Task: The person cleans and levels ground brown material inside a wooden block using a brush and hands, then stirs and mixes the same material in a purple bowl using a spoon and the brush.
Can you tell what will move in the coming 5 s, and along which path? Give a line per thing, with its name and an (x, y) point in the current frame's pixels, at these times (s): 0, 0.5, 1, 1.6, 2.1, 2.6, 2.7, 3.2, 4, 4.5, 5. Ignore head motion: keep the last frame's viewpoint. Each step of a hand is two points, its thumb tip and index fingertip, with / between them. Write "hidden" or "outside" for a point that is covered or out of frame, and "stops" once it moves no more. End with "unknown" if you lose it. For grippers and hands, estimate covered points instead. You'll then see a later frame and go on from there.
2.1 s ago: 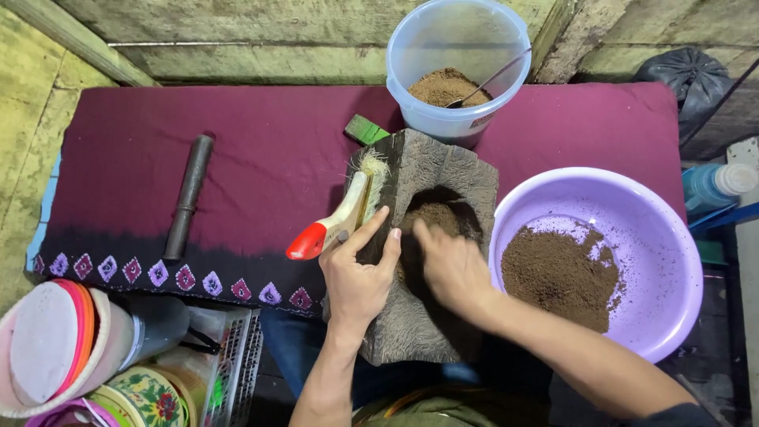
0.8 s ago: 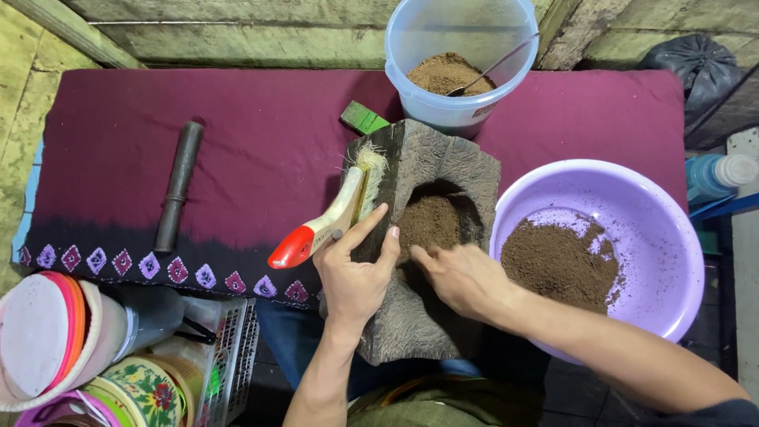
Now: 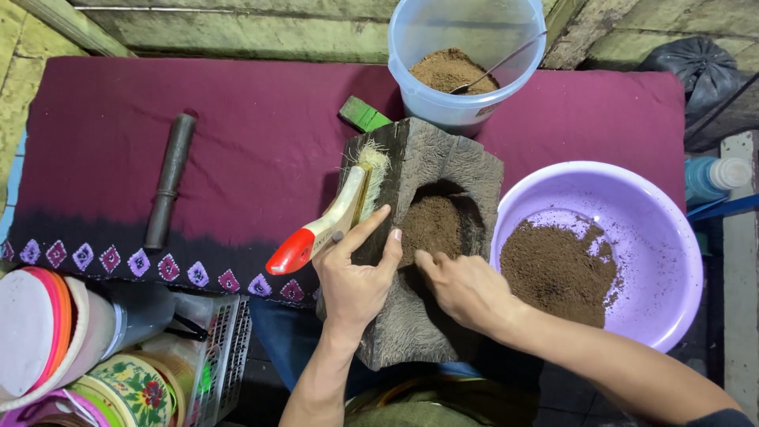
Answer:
paintbrush with red-tipped handle: (336, 213) (332, 211) (333, 209) (331, 211) (332, 217) (435, 283) (467, 288) (476, 254) (408, 262) (350, 216) (347, 210)
small metal spoon: (420, 232) (426, 215) (442, 269) (501, 264) (486, 266) (466, 254) (514, 252) (581, 255) (562, 254) (439, 218) (452, 212)
hollowed wooden block: (416, 241) (416, 241) (412, 241) (410, 242) (410, 246) (415, 244) (415, 244) (427, 244) (441, 249) (432, 249) (424, 244)
left hand: (398, 231)/(389, 207) (400, 229)/(391, 205) (399, 229)/(390, 204) (397, 230)/(388, 206) (398, 230)/(385, 205) (439, 322)/(452, 319) (445, 335)/(435, 325) (443, 290)/(463, 261) (451, 263)/(451, 228) (410, 229)/(397, 195) (405, 231)/(395, 204)
right hand: (443, 274)/(427, 263) (453, 231)/(438, 221) (453, 275)/(446, 268) (463, 269)/(461, 257) (449, 276)/(462, 273) (490, 268)/(482, 254) (497, 252)/(503, 247) (577, 264)/(589, 271) (565, 264)/(571, 248) (454, 227)/(450, 224) (468, 224)/(462, 213)

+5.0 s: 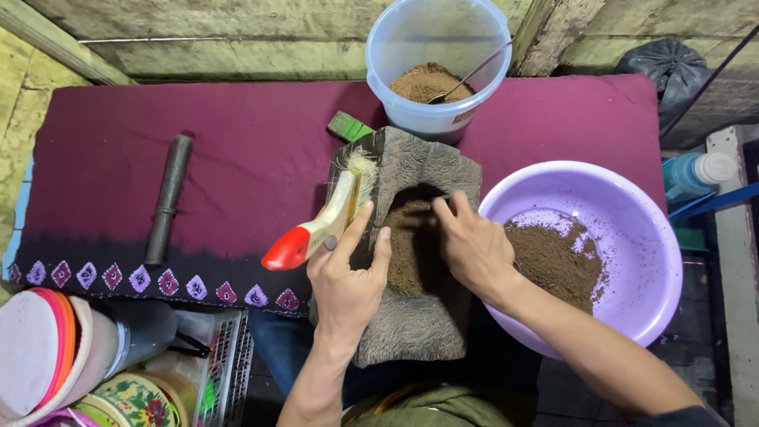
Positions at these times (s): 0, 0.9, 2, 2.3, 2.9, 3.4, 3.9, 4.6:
small metal spoon: (433, 216) (444, 243) (406, 209) (415, 258) (419, 258) (403, 256) (401, 219) hidden
right hand: (449, 227)/(442, 217) (464, 257)/(453, 239) (421, 224)/(412, 211) (432, 271)/(421, 264) (435, 269)/(431, 264) (423, 270)/(408, 259) (427, 233)/(411, 222) (426, 268)/(404, 256)

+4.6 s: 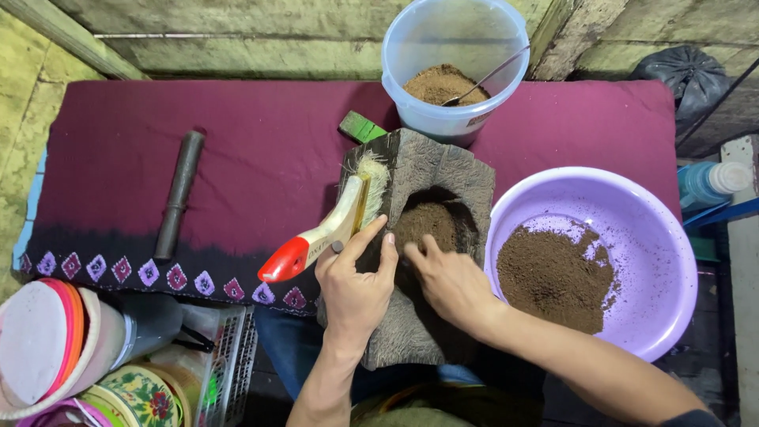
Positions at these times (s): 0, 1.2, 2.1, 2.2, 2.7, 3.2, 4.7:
small metal spoon: hidden (414, 254) hidden hidden hidden (406, 234) (430, 266)
right hand: (436, 270)/(414, 257) (445, 263)/(425, 249) (437, 263)/(414, 250) (445, 272)/(421, 260) (437, 264)/(412, 252) (436, 244)/(412, 229) (455, 266)/(429, 261)

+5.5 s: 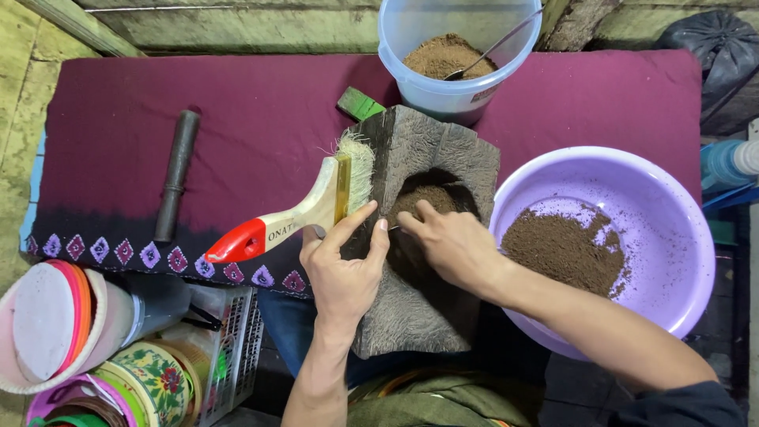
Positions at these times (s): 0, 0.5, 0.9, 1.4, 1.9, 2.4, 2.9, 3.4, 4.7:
paintbrush with red-tipped handle: (306, 209) (305, 208) (307, 210) (310, 211) (309, 205) (307, 206) (305, 206) (303, 207) (502, 272)
small metal spoon: (406, 227) (408, 232) (457, 244) (462, 254) (435, 238) (408, 222) (410, 213) (469, 244) (583, 242)
left hand: (384, 224)/(377, 204) (384, 224)/(377, 204) (385, 224)/(376, 203) (389, 223)/(381, 202) (387, 222)/(379, 203) (387, 222)/(377, 205) (388, 220)/(378, 203) (388, 218)/(378, 199) (455, 304)/(439, 307)
right hand: (428, 233)/(408, 223) (438, 240)/(416, 225) (447, 245)/(427, 238) (456, 252)/(435, 245) (426, 247)/(417, 227) (428, 233)/(416, 221) (434, 220)/(421, 208) (452, 247)/(440, 247) (561, 233)/(575, 254)

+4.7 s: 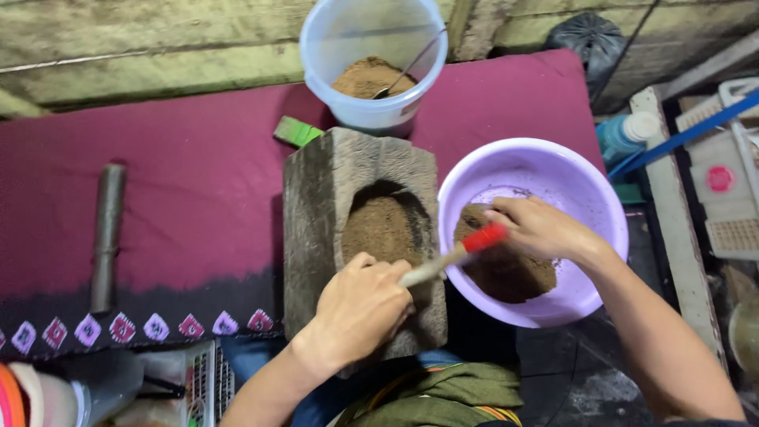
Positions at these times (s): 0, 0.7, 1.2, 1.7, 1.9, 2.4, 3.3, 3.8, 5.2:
paintbrush with red-tipped handle: (441, 261) (516, 248) (527, 206) (524, 211) (521, 212) (519, 198) (512, 164) (511, 166) (513, 155)
small metal spoon: (504, 221) (565, 246) (544, 281) (560, 285) (596, 305) (562, 289) (520, 264) (546, 292) (583, 279)
left hand: (406, 300)/(392, 306) (471, 276)/(467, 271) (477, 249)/(470, 230) (474, 249)/(471, 234) (471, 253)/(466, 238) (473, 246)/(474, 234) (476, 218)/(471, 205) (475, 217)/(470, 203) (477, 212)/(469, 197)
right hand: (484, 217)/(500, 233) (580, 261)/(576, 245) (526, 270)/(526, 263) (533, 272)/(533, 266) (563, 282)/(564, 279) (537, 276)/(537, 269) (482, 259)/(484, 253) (508, 287)/(508, 282) (547, 255)/(544, 261)

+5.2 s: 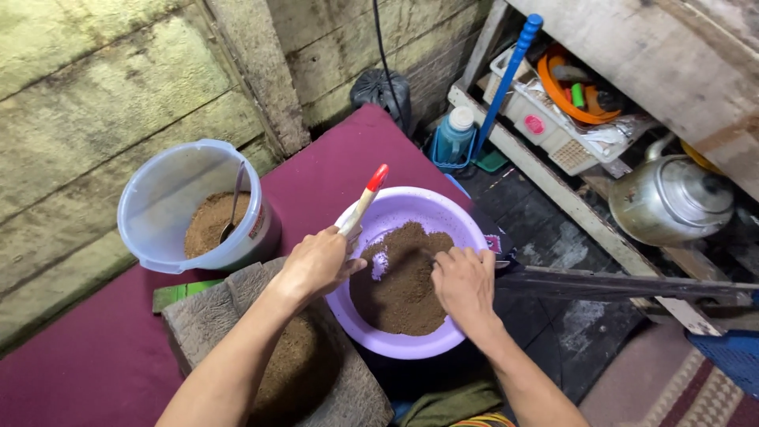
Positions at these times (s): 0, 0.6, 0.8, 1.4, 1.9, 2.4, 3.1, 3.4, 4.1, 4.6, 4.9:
paintbrush with red-tipped handle: (359, 206) (374, 226) (364, 215) (355, 204) (354, 209) (357, 213) (348, 198) (328, 190) (325, 193) (330, 202) (334, 198)
small metal spoon: (472, 266) (434, 286) (469, 265) (433, 253) (428, 259) (447, 270) (429, 277) (459, 249) (417, 258) (419, 267) (434, 270)
left hand: (359, 268)/(349, 257) (371, 282)/(351, 277) (361, 275)/(340, 265) (353, 270)/(338, 263) (349, 271)/(337, 266) (347, 274)/(336, 269) (323, 259)/(329, 249) (318, 260)/(325, 255) (331, 257)/(321, 256) (334, 261)/(324, 257) (333, 264)/(325, 254)
right hand: (436, 264)/(439, 269) (411, 301)/(411, 301) (435, 267)/(441, 272) (413, 261)/(413, 263) (416, 271)/(405, 276) (438, 289)/(429, 290) (409, 294)/(409, 292) (432, 258)/(432, 256) (408, 281)/(394, 286) (413, 293)/(399, 287) (427, 287)/(418, 284)

